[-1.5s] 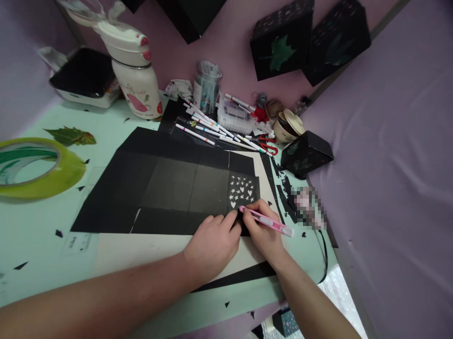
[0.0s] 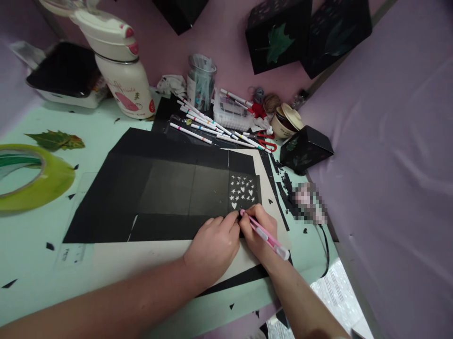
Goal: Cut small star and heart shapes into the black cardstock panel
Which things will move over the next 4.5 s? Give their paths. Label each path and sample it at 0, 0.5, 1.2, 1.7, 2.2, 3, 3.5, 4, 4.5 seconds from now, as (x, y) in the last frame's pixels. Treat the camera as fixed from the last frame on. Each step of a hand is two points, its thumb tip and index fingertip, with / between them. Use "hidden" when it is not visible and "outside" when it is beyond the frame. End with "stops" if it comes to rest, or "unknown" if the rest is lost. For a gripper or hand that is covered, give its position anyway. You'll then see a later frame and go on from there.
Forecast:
pink craft knife pen: (264, 234) (271, 224) (270, 223) (270, 221) (274, 223) (274, 200) (271, 211) stops
right hand: (244, 215)/(245, 222) (251, 209)/(252, 218) (249, 210)/(250, 218) (249, 209)/(250, 217) (252, 210)/(253, 218) (251, 201)/(250, 201) (250, 213)/(250, 212) stops

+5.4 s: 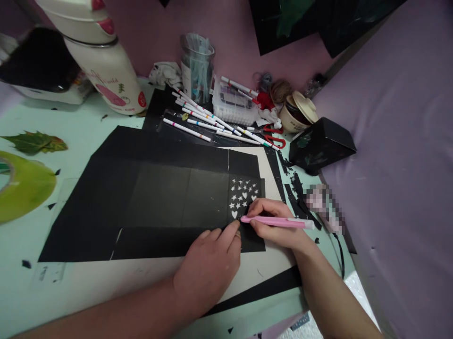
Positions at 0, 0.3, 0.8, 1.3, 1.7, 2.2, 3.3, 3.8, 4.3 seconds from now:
pink craft knife pen: (277, 221) (278, 223) (283, 218) (284, 236) (273, 241) (268, 245) (274, 241) (273, 242) (284, 214)
right hand: (252, 222)/(252, 222) (253, 222)/(254, 223) (257, 213)/(257, 216) (255, 219)/(256, 219) (248, 222)/(250, 226) (246, 224)/(246, 226) (247, 222)/(250, 228) (246, 222)/(249, 230) (255, 214)/(255, 211)

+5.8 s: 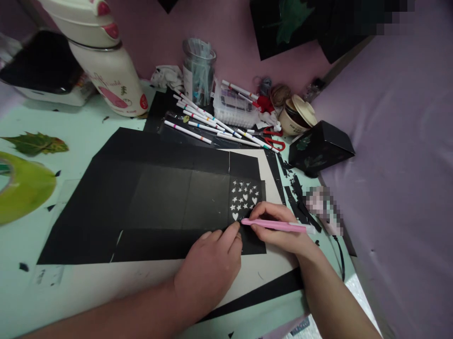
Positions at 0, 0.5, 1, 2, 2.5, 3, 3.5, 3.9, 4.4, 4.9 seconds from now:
pink craft knife pen: (278, 225) (279, 227) (279, 226) (279, 227) (279, 237) stops
right hand: (254, 227)/(251, 224) (253, 227)/(254, 228) (254, 227)/(254, 227) (253, 226)/(256, 228) (251, 231)/(252, 232) (252, 230)/(251, 231) (253, 227)/(257, 232) stops

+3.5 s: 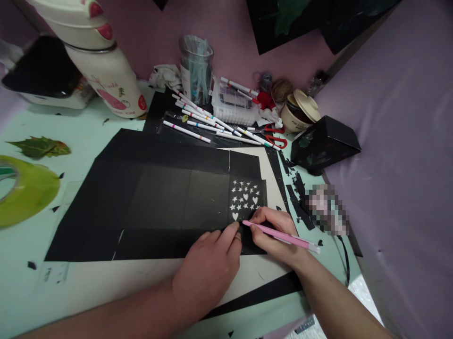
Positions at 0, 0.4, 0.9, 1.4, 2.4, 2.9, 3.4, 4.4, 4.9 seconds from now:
pink craft knife pen: (280, 235) (279, 235) (279, 237) (279, 237) (279, 220) (280, 217) (284, 220) (268, 229) (312, 216)
right hand: (253, 227)/(257, 232) (251, 228)/(254, 231) (251, 228)/(254, 232) (251, 227)/(254, 232) (257, 217)/(251, 214) (260, 215)/(262, 223) (260, 217)/(261, 224) (251, 224)/(241, 213) (291, 199)/(286, 189)

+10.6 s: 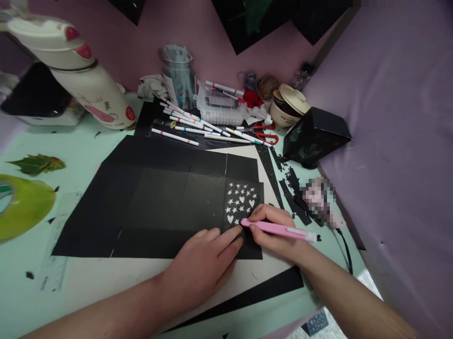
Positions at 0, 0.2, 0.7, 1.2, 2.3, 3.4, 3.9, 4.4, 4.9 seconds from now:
pink craft knife pen: (278, 229) (279, 228) (286, 209) (282, 206) (283, 203) (286, 195) (280, 194) (276, 204) (269, 208)
black cardstock panel with star and heart cutouts: (159, 201) (159, 201) (159, 201) (159, 201) (162, 200) (155, 193) (152, 199) (144, 200) (144, 200)
white backing board: (160, 266) (160, 266) (160, 266) (160, 266) (188, 292) (151, 305) (175, 290) stops
left hand: (233, 257)/(243, 241) (233, 257)/(243, 241) (237, 280)/(247, 275) (242, 286)/(247, 278) (228, 255)/(230, 222) (228, 250)/(232, 222) (224, 253)/(226, 225) (225, 249)/(234, 218) (223, 245)/(234, 217)
right hand: (252, 226)/(252, 227) (253, 223)/(253, 224) (263, 205)/(262, 211) (259, 207)/(256, 210) (261, 199)/(258, 203) (265, 189)/(263, 193) (254, 193)/(252, 178) (249, 208)/(254, 208) (244, 209)/(249, 211)

